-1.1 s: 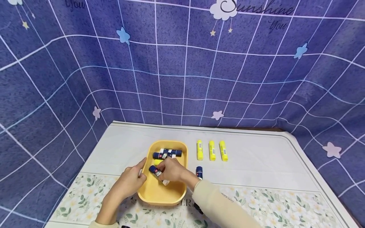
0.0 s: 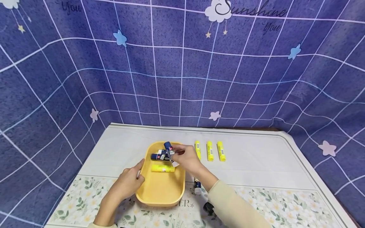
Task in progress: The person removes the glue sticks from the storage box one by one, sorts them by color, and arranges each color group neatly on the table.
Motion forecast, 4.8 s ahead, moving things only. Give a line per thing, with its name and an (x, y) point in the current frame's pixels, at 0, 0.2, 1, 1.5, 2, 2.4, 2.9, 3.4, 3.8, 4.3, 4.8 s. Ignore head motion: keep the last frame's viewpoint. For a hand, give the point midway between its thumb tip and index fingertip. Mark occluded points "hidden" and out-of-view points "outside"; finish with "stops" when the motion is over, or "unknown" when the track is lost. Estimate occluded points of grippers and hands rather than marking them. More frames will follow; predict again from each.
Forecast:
blue glue stick: (172, 153) (178, 153) (199, 157) (211, 170) (213, 178) (211, 179) (210, 179) (212, 176) stops
right hand: (167, 152) (173, 151) (195, 155) (208, 168) (211, 177) (209, 177) (210, 174) (211, 153) (196, 148) (173, 147) (162, 151)

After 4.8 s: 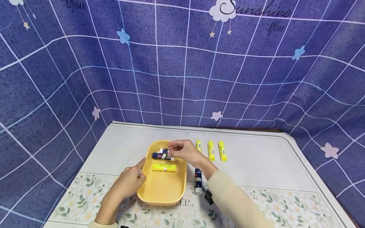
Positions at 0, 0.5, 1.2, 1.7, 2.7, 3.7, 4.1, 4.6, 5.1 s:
yellow glue stick: (164, 168) (164, 168) (160, 167) (160, 167) (179, 144) (213, 135) (225, 138) (233, 145) (234, 150)
right hand: (164, 151) (158, 158) (158, 165) (157, 167) (173, 142) (209, 132) (220, 134) (229, 143) (231, 148)

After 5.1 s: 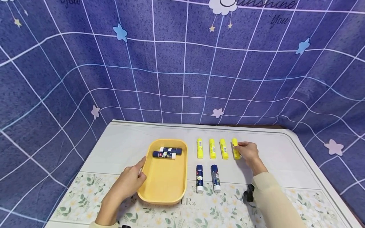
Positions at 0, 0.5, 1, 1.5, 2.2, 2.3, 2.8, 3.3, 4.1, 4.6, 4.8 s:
right hand: (232, 146) (231, 146) (231, 146) (231, 137) (198, 130) (194, 131) (180, 134) (171, 138) (162, 145) (159, 151) (159, 152)

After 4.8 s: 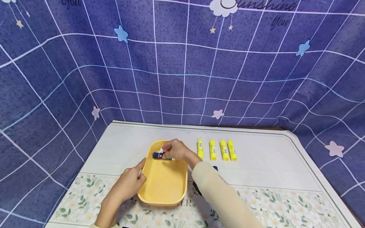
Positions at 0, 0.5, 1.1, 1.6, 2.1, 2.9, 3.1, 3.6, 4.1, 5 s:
blue glue stick: (164, 156) (163, 156) (162, 160) (162, 158) (170, 147) (188, 145) (191, 146) (201, 147) (210, 152) (229, 169)
right hand: (159, 153) (159, 155) (159, 161) (158, 159) (166, 148) (184, 145) (188, 146) (197, 147) (208, 152) (226, 169)

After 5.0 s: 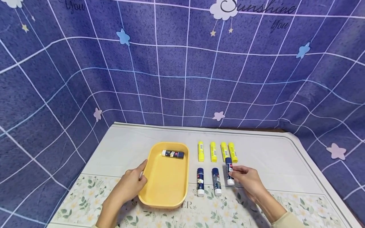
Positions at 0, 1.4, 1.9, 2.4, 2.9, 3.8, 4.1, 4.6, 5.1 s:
blue glue stick: (229, 171) (228, 180) stops
blue glue stick: (173, 154) (173, 154) (173, 154) (173, 154) (173, 154) (173, 154) (168, 155) (170, 156) (168, 160)
right hand: (226, 171) (228, 174) (226, 150) (200, 140) (180, 142) (166, 149) (166, 150) (167, 150) (167, 158)

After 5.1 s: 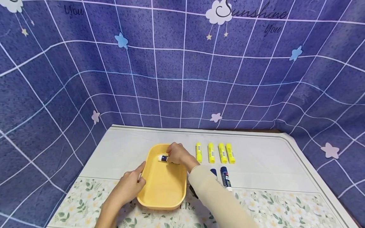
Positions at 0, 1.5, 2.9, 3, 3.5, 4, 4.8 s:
blue glue stick: (166, 159) (162, 159) (178, 141) (180, 140) (190, 140) (207, 144) (241, 164)
right hand: (165, 159) (156, 157) (173, 139) (175, 138) (186, 138) (202, 141) (237, 161)

